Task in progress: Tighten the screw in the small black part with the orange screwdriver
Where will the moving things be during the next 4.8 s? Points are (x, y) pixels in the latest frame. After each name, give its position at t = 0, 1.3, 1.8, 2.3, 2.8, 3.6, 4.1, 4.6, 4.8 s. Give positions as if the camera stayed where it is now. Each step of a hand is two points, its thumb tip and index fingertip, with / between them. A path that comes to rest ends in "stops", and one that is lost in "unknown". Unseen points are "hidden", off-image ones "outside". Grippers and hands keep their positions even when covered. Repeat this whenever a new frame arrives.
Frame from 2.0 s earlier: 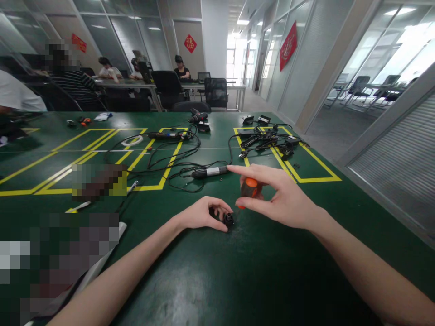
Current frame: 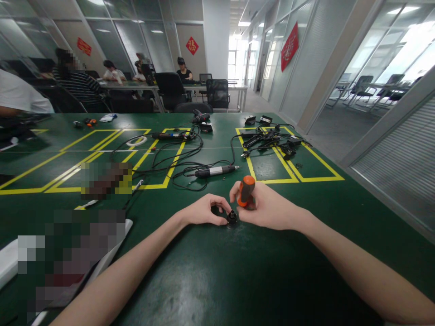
orange and gray screwdriver: (245, 196) (250, 199) (245, 195) (244, 195) (244, 185) (245, 181) (241, 182) (243, 182) (246, 183)
left hand: (228, 226)/(232, 216) (228, 225)/(234, 216) (231, 231)/(236, 214) (232, 232)/(233, 219) (231, 225)/(235, 215) (231, 219)/(234, 212) (236, 222)/(235, 210) stops
right hand: (240, 213)/(233, 207) (239, 213)/(235, 203) (238, 214)/(237, 199) (237, 218)/(237, 207) (237, 206)/(233, 192) (236, 199)/(234, 190) (238, 198)/(231, 184) (235, 195)/(231, 191) (237, 195)/(234, 189)

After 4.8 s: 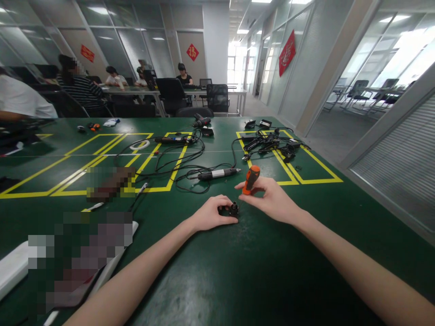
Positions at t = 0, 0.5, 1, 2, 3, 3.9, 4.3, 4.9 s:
orange and gray screwdriver: (249, 186) (249, 186) (244, 188) (247, 191) (246, 188) (240, 191) (250, 189) (251, 189)
right hand: (240, 197)/(237, 191) (241, 200)/(244, 196) (240, 201)/(241, 198) (242, 199)/(239, 204) stops

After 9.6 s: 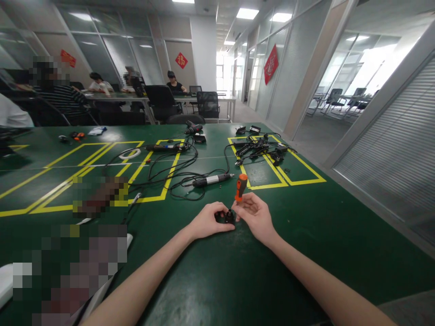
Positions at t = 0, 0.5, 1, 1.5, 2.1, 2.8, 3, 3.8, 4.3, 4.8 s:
orange and gray screwdriver: (240, 191) (240, 191) (247, 190) (248, 190) (243, 194) (249, 193) (243, 193) (245, 191) (240, 194) (243, 189)

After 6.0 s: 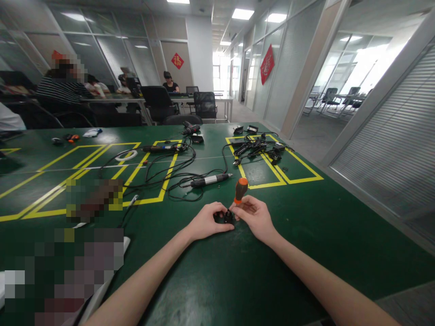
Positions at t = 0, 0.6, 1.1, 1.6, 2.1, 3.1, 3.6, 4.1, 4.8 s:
right hand: (232, 209)/(234, 207) (232, 207)/(235, 207) (232, 207)/(234, 208) (232, 206)/(233, 207) (231, 208)/(234, 207) (233, 205)/(235, 202) (234, 205)/(236, 204) (233, 205)/(236, 207) (235, 202)/(233, 202)

